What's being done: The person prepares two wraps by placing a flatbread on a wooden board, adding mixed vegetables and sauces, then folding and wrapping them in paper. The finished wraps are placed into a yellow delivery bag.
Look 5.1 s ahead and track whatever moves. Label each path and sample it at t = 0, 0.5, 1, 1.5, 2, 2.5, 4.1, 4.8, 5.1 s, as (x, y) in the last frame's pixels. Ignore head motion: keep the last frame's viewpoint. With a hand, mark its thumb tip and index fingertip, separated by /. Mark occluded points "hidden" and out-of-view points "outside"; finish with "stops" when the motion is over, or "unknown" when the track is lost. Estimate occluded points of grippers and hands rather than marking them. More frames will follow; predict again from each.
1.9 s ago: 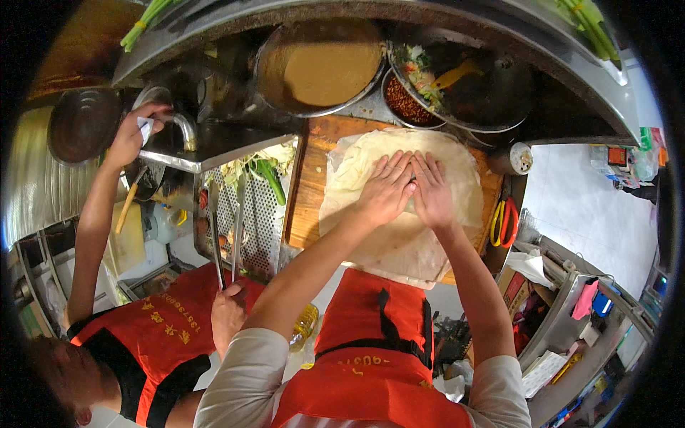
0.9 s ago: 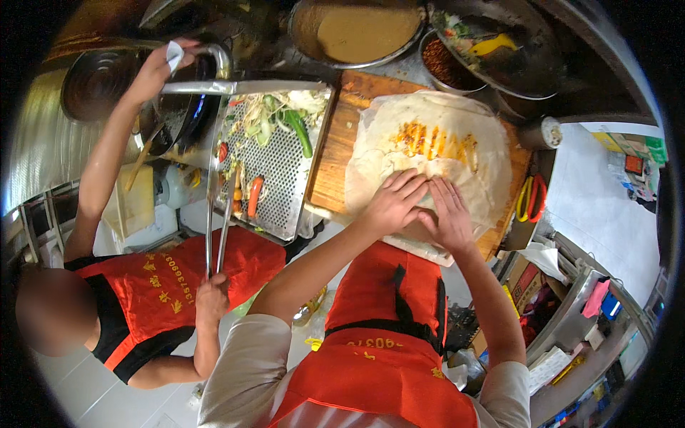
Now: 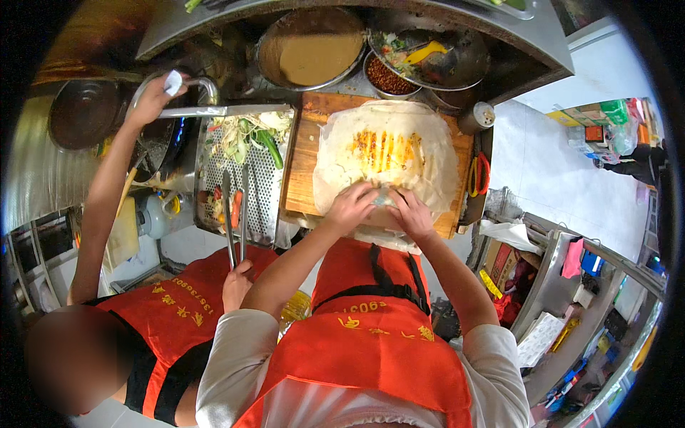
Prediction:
filled flatbread wrap: (382, 182) (388, 170) (386, 166) (402, 172) (403, 169) (386, 168) (388, 124) (419, 241) (448, 313)
left hand: (373, 205)/(378, 191) (351, 162)/(348, 162) (339, 163)/(337, 167) (381, 185)/(378, 163) (388, 186)/(381, 170) (377, 186)/(379, 161) (384, 137)/(379, 106) (407, 242)/(429, 232) (444, 309)/(458, 309)
right hand: (390, 208)/(390, 190) (375, 185)/(384, 161) (377, 181)/(383, 157) (413, 196)/(416, 194) (433, 179)/(435, 176) (387, 186)/(389, 171) (394, 138)/(399, 108) (420, 254)/(431, 244) (441, 318)/(452, 313)

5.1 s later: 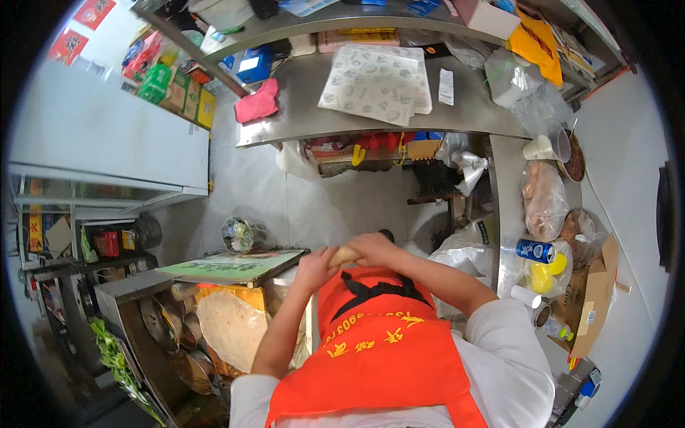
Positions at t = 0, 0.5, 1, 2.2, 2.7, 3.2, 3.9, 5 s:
filled flatbread wrap: (344, 256) (387, 96) (387, 113) hidden hidden hidden hidden hidden
printed wrapping paper sheet: (375, 83) (375, 83) (375, 83) (379, 84) (372, 87) (387, 78) (393, 81) (389, 89)
left hand: (337, 265)/(335, 247) (376, 105)/(387, 89) (375, 117)/(387, 99) (375, 98)/(379, 88) (349, 93)/(349, 101) (384, 108)/(384, 88) (380, 93)/(383, 81) (381, 94)/(386, 84)
right hand: (354, 260)/(346, 248) (397, 110)/(398, 92) (396, 128)/(392, 99) (389, 109)/(387, 88) (388, 105)/(388, 89) (387, 97)/(391, 74) (388, 97)/(388, 84) (394, 99)/(391, 89)

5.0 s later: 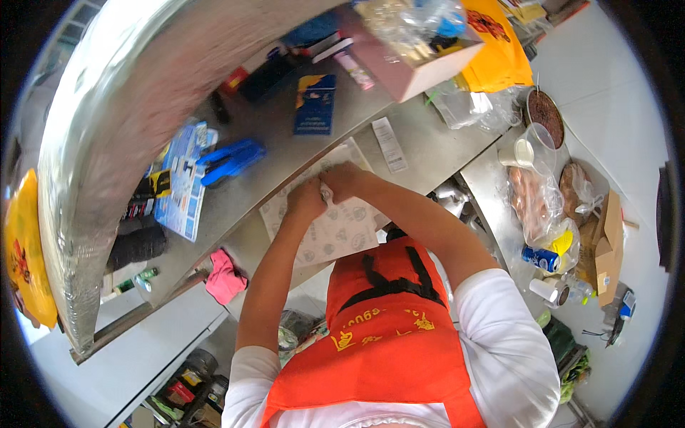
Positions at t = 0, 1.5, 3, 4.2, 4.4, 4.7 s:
yellow-handled spoon: hidden outside outside (331, 413) (324, 416) (319, 416)
left hand: (322, 198)/(319, 178) (357, 397)/(350, 403) outside outside (331, 424)/(328, 425) (332, 418)/(326, 423)
right hand: (338, 195)/(326, 179) (350, 286)/(344, 280) (333, 423)/(331, 423) (343, 406)/(341, 404) (342, 411)/(341, 408) (341, 415)/(340, 413)

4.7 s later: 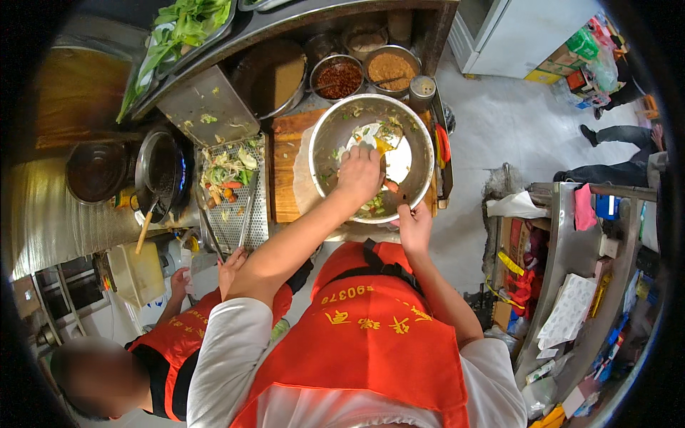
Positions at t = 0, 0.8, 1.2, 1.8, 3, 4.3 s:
steel mixing bowl: (371, 158) (382, 135) (355, 138) (360, 134) (349, 122) (345, 130)
yellow-handled spoon: (381, 146) (340, 129) (339, 111) (363, 105) (343, 119) hidden
left hand: (376, 169)/(372, 153) (332, 154)/(335, 144) (340, 133)/(338, 121) (346, 130)/(353, 114) (333, 144)/(337, 130) (344, 154)/(341, 152)
right hand: (401, 204)/(397, 198) (414, 181)/(410, 178) (401, 178)/(397, 174) (411, 170)/(409, 167) (403, 152)/(405, 146) (401, 162)/(404, 148)

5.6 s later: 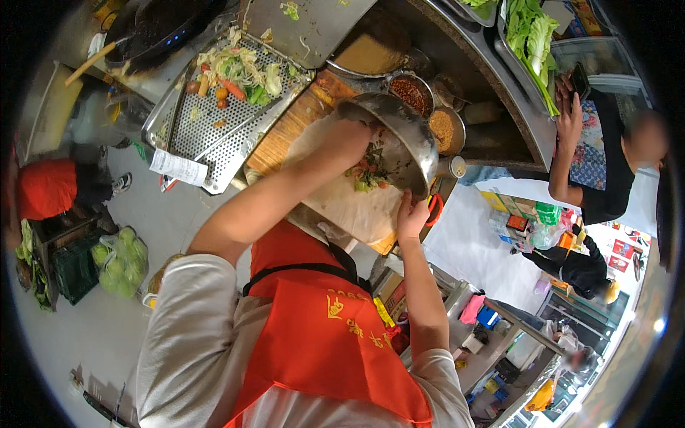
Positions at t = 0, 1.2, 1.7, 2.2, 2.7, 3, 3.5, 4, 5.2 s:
steel mixing bowl: (390, 143) (392, 140) (397, 134) (393, 135) (396, 130) (399, 129) (392, 130) (385, 131) (395, 133)
yellow-handled spoon: hidden (372, 154) (388, 137) (409, 145) (411, 105) (376, 132) (376, 124) hidden (364, 148)
left hand: (357, 146)/(358, 143) (352, 160)/(371, 155) (370, 149)/(370, 149) (391, 156)/(400, 150) (389, 125)/(402, 112) (367, 145)/(375, 137) (365, 135)/(360, 136) (353, 152)/(352, 153) (346, 159)/(362, 145)
right hand: (407, 189)/(409, 187) (420, 182)/(422, 178) (418, 181)/(423, 174) (418, 177)/(422, 175) (416, 175)/(420, 172) (415, 176)/(419, 176) (403, 180)/(420, 167) (403, 180)/(414, 172) (407, 170)/(423, 156)

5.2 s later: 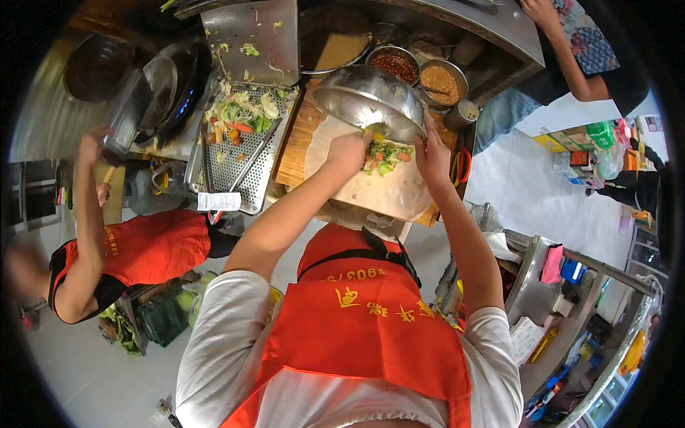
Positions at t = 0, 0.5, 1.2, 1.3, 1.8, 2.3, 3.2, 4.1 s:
steel mixing bowl: (370, 104) (404, 95) (427, 63) (421, 51) stops
yellow-handled spoon: (374, 132) (392, 152) (334, 164) (330, 165) (332, 154) (366, 141) (405, 183) (414, 212)
left hand: (360, 147)/(371, 129) (377, 163)/(382, 150) (335, 171)/(335, 161) (331, 173)/(332, 164) (330, 162)/(330, 150) (351, 145)/(354, 142) (392, 166)/(393, 159) (374, 83)/(373, 82)
right hand: (418, 135)/(426, 115) (444, 137)/(447, 133) (458, 111)/(455, 115) (451, 86)/(449, 89) (451, 80)/(446, 81) (441, 89)/(436, 84) (394, 180)/(387, 181) (404, 209)/(401, 205)

